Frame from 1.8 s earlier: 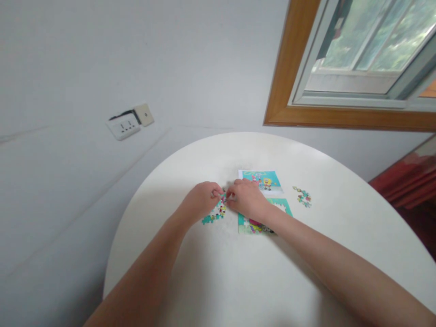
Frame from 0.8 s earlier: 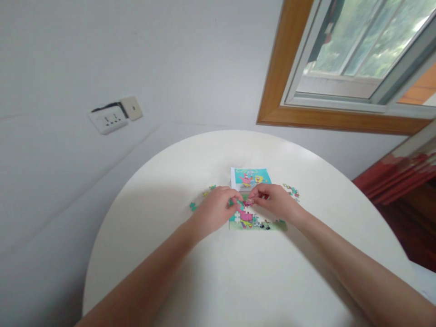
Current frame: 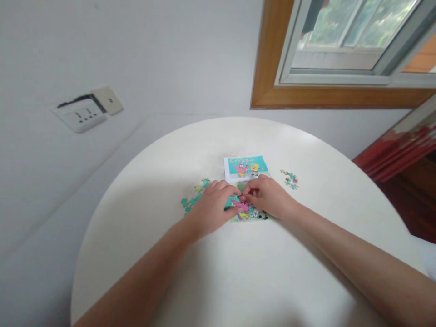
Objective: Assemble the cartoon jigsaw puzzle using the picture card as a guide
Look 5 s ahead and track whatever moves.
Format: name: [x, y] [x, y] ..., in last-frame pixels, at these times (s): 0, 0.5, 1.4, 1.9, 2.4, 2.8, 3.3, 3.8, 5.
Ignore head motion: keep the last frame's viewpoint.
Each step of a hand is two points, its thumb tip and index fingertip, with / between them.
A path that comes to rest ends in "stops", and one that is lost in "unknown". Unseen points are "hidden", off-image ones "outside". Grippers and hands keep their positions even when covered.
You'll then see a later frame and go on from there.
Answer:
yellow and dark jigsaw piece: [283, 173] [283, 173] [283, 173] [283, 173] [283, 173] [283, 170] [258, 184] [252, 193] [247, 199]
right hand: [245, 196]/[244, 199] [251, 191]/[247, 195] [251, 194]/[247, 198] [276, 166]/[272, 168] [291, 172]/[287, 172] [289, 170]/[287, 171] [264, 183]/[256, 183] [256, 190]/[255, 192] [250, 196]/[251, 198]

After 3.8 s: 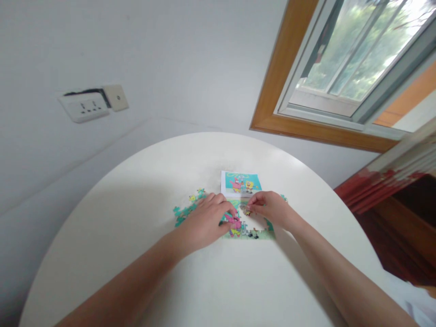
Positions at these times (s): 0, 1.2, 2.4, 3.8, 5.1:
yellow and dark jigsaw piece: [247, 211] [241, 216] [277, 190] stops
turquoise jigsaw piece: hidden hidden [284, 198] [284, 198] [244, 212]
right hand: [250, 208]/[249, 210] [245, 213]/[245, 215] [280, 191]/[276, 189] [289, 202]/[285, 197] [246, 212]/[245, 214]

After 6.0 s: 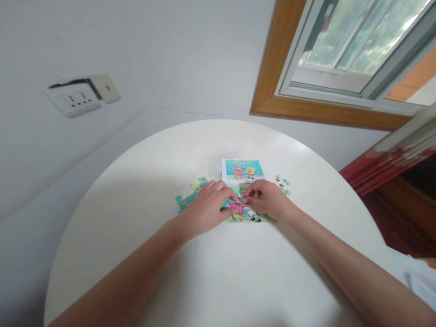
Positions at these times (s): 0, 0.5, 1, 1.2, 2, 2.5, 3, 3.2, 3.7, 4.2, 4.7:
multicolored jigsaw piece: hidden hidden hidden hidden [285, 188] [285, 188] [285, 188] [285, 186] [278, 183] [275, 186] [256, 196]
right hand: [246, 199]/[245, 198] [250, 197]/[246, 198] [250, 198]/[244, 201] [250, 198]/[245, 201] [284, 167]/[283, 169] [291, 173]/[288, 174] [289, 185]/[284, 184] [286, 188]/[283, 185] [281, 187]/[277, 182] [277, 187]/[273, 184] [259, 196]/[255, 195]

